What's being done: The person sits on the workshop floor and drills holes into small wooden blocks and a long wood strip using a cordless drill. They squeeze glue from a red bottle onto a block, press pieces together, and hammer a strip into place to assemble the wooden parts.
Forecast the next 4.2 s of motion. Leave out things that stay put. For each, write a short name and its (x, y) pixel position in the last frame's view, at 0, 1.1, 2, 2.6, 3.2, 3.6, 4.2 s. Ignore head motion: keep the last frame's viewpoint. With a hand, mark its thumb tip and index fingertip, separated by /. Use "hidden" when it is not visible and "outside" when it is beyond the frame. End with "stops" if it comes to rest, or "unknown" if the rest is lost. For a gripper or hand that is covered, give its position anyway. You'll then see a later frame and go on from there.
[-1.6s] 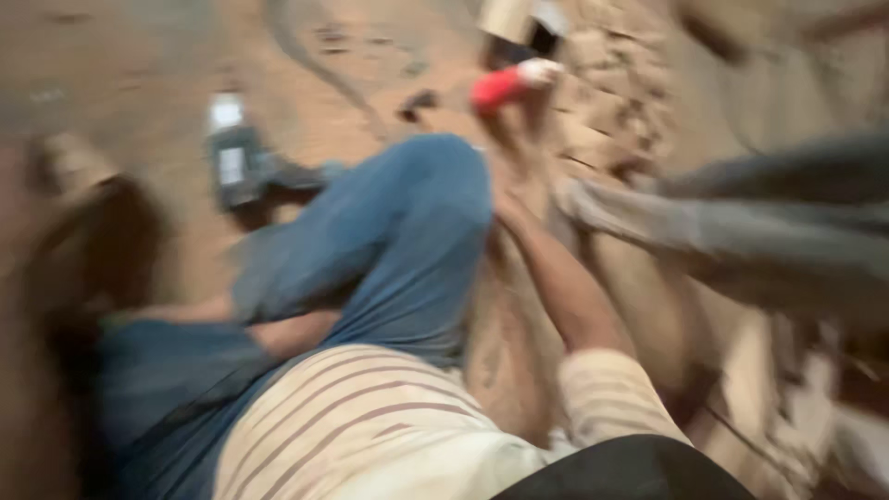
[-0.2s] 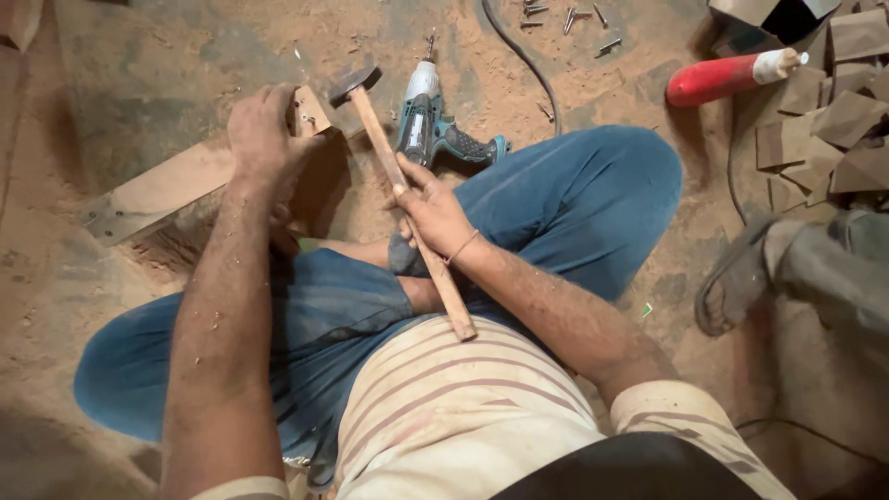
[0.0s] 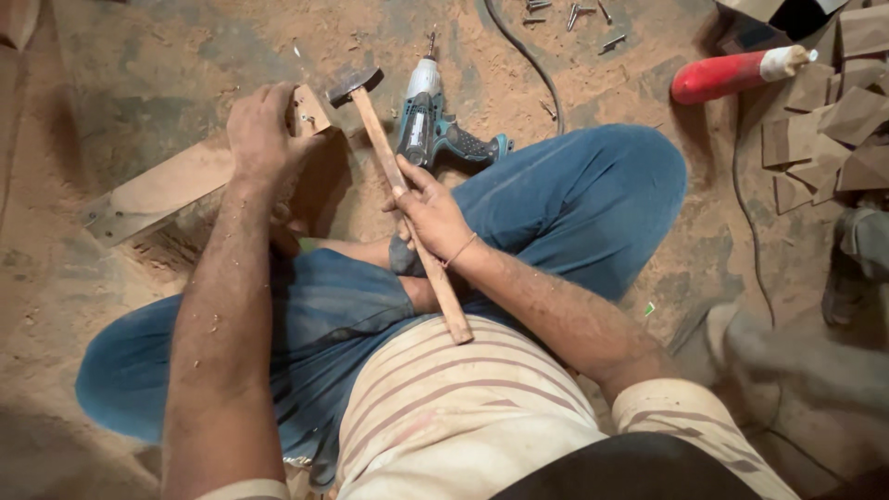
wooden-handled hammer: (399, 187) (397, 195) (385, 224) stops
teal power drill: (431, 121) (431, 121) (433, 113) (350, 51) (351, 36) (343, 39) (331, 38)
left hand: (324, 136)/(294, 85) (321, 139)/(290, 88) (331, 108)/(302, 66) (341, 108)/(308, 75) (332, 89)/(309, 73) (348, 115)/(310, 73) (353, 117)/(306, 72)
right hand: (395, 195)/(397, 158) (392, 201)/(394, 165) (440, 131)/(448, 89) (376, 101)/(372, 73) (380, 85)/(382, 63) (374, 90)/(379, 66) (366, 88)/(374, 67)

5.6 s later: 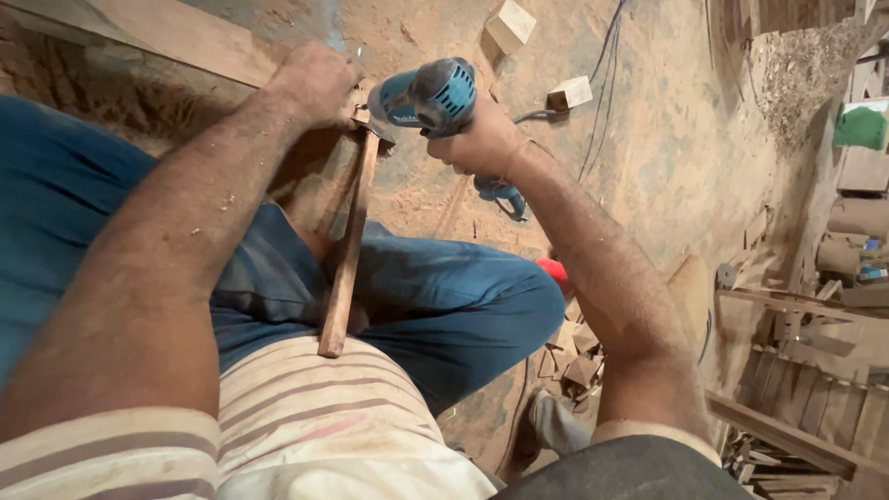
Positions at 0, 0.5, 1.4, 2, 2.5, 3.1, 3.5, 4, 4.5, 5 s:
teal power drill: (433, 101) (430, 103) (420, 109) (419, 108) (417, 100) (422, 93) (400, 111) (427, 55) (440, 84) (442, 94)
long wood strip with end blocks: (187, 39) (186, 41) (192, 48) (190, 49) (193, 44) (193, 45) (162, 39) (167, 23) (201, 34) (196, 28)
left hand: (357, 129)/(351, 78) (358, 139)/(349, 74) (362, 137)/(356, 77) (362, 126)/(357, 76) (361, 126)/(357, 76) (362, 135)/(353, 77) (364, 107)/(356, 88) (355, 115)/(365, 78) (364, 106)/(362, 78) (372, 128)/(366, 73)
right hand: (432, 146)/(436, 131) (431, 147)/(434, 130) (425, 149)/(425, 128) (423, 150)/(422, 126) (406, 143)/(420, 122) (419, 135)/(430, 122) (411, 139)/(409, 121) (417, 69)/(391, 42) (434, 121)/(443, 108) (434, 131)/(441, 122)

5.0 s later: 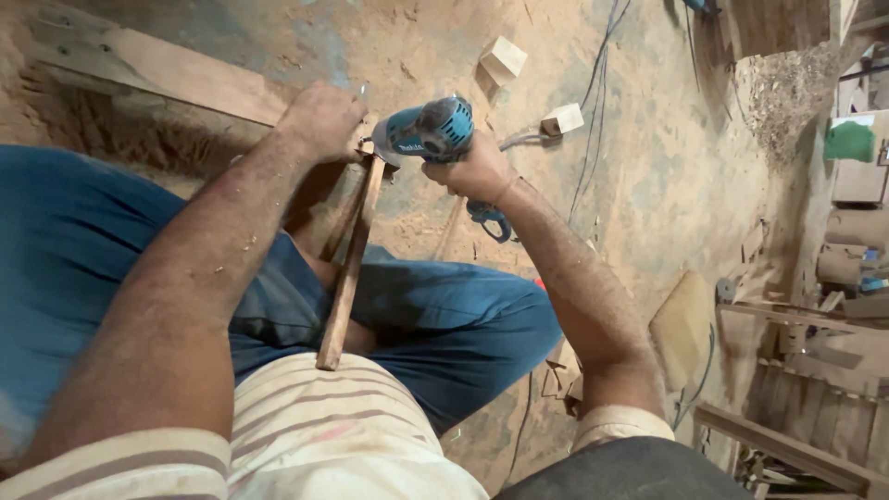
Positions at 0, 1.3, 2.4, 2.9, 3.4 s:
teal power drill: (433, 133) (420, 142) (422, 137) (413, 123) (432, 187)
left hand: (367, 166)/(360, 115) (359, 148)/(360, 116) (367, 175)/(357, 116) (367, 163)/(360, 109) (321, 150)/(324, 93)
right hand: (427, 168)/(434, 160) (424, 174)/(419, 146) (414, 172)/(426, 163) (415, 163)/(421, 142) (427, 198)/(439, 188)

